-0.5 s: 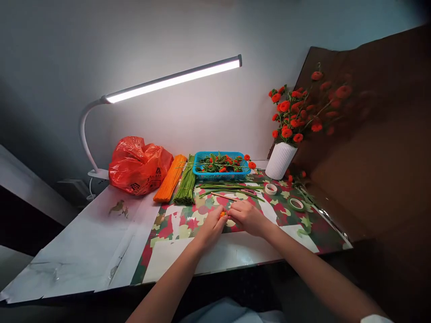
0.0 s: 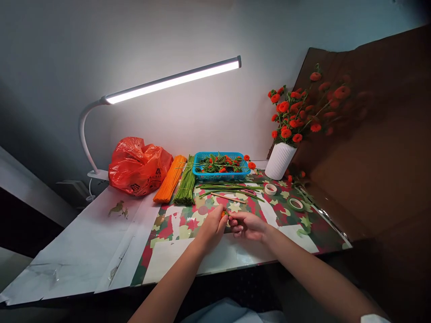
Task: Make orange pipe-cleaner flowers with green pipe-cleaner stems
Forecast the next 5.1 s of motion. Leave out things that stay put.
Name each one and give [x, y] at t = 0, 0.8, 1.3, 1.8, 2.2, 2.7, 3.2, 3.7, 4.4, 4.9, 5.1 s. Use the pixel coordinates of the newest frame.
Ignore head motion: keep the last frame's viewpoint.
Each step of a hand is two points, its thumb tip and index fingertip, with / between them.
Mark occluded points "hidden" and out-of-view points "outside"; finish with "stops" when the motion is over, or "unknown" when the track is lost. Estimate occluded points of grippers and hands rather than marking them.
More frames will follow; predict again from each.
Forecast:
orange pipe-cleaner flower with green stem: [226, 216] [226, 217] [227, 215] [227, 214] [225, 207] [225, 206] [228, 208] [228, 213] [228, 209] [227, 211] [227, 212]
left hand: [227, 214]/[228, 219] [225, 215]/[224, 223] [225, 212]/[225, 221] [226, 213]/[226, 222] [222, 208]/[227, 209] [223, 208]/[227, 199] [225, 213]/[231, 207] [227, 214]/[226, 216] [229, 211]/[226, 213] [228, 211]/[227, 208] [227, 212]/[228, 209]
right hand: [227, 213]/[232, 222] [228, 220]/[233, 226] [229, 219]/[232, 219] [227, 219]/[234, 225] [234, 200]/[232, 212] [228, 209]/[226, 206] [230, 211]/[231, 217] [231, 214]/[233, 223] [233, 210]/[236, 218] [229, 212]/[228, 216] [231, 212]/[232, 220]

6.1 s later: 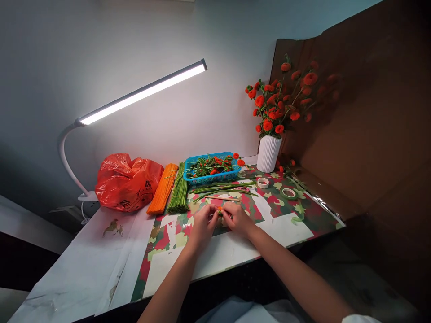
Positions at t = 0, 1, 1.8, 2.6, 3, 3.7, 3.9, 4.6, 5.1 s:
left hand: [218, 213]/[220, 213] [220, 216]/[220, 218] [217, 208]/[215, 209] [219, 213]/[219, 213] [216, 207]/[212, 206] [221, 215]/[223, 210] [223, 215]/[225, 210] [223, 212]/[222, 210] [222, 213]/[222, 213]

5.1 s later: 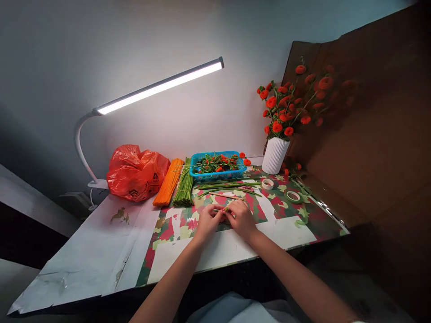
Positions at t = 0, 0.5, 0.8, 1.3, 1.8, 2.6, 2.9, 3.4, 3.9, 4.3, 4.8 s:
green floral tape roll: [293, 196] [293, 196] [293, 196] [293, 196] [293, 196] [293, 196] [294, 196] [283, 204] [277, 205] stops
right hand: [226, 211]/[225, 216] [226, 213]/[230, 215] [228, 211]/[230, 215] [232, 210]/[229, 213] [229, 210]/[229, 212] [300, 219]/[289, 211] [296, 220]/[295, 224] [235, 211]/[233, 213] [226, 210]/[224, 211] [226, 210]/[223, 212] [228, 211]/[227, 214]

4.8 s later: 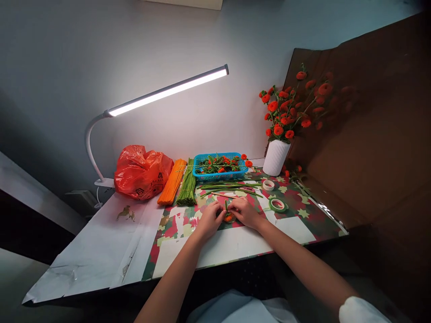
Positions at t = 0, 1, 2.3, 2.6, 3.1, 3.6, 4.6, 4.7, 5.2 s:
orange pipe-cleaner flower with green stem: [228, 214] [227, 215] [227, 209] [226, 206] [227, 210] [228, 205] [227, 210] stops
left hand: [225, 210]/[225, 216] [229, 210]/[224, 212] [224, 202]/[225, 206] [229, 208]/[228, 206] [227, 203]/[224, 205] [228, 206]/[226, 204] [230, 215]/[229, 209] stops

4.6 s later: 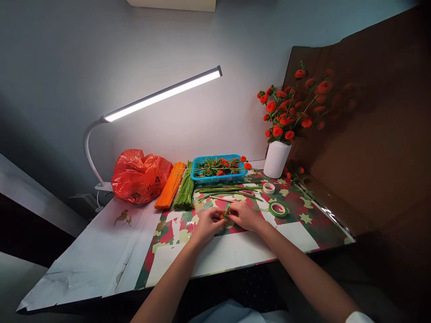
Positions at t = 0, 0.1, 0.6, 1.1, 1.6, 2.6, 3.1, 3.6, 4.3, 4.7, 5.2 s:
left hand: [228, 220]/[227, 214] [228, 220]/[227, 214] [225, 218]/[226, 217] [226, 216]/[225, 218] [227, 212]/[225, 216] [233, 217]/[227, 211] [226, 208]/[227, 214] [233, 214]/[228, 210] [234, 214]/[229, 213] [233, 214]/[229, 215] [229, 216]/[226, 220]

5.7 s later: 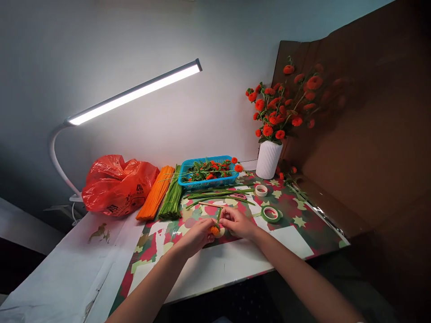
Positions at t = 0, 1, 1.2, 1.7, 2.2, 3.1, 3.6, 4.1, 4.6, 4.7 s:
orange pipe-cleaner flower with green stem: [216, 227] [217, 221] [218, 218] [219, 221] [218, 224] [219, 225] [221, 218] [223, 220] [220, 213] [223, 211]
left hand: [219, 221]/[217, 228] [224, 223]/[219, 221] [224, 223]/[222, 227] [223, 220]/[223, 222] [222, 219]/[218, 225] [224, 221]/[219, 226] [226, 222]/[224, 218] [225, 219]/[223, 224] [225, 218]/[224, 217] [222, 217]/[224, 214]
right hand: [217, 221]/[221, 220] [219, 220]/[221, 221] [220, 218]/[221, 220] [220, 219]/[223, 220] [220, 218]/[221, 220] [222, 220]/[220, 220] [223, 217]/[224, 218] [222, 218]/[225, 219] [221, 211]/[226, 214] [221, 210]/[226, 214]

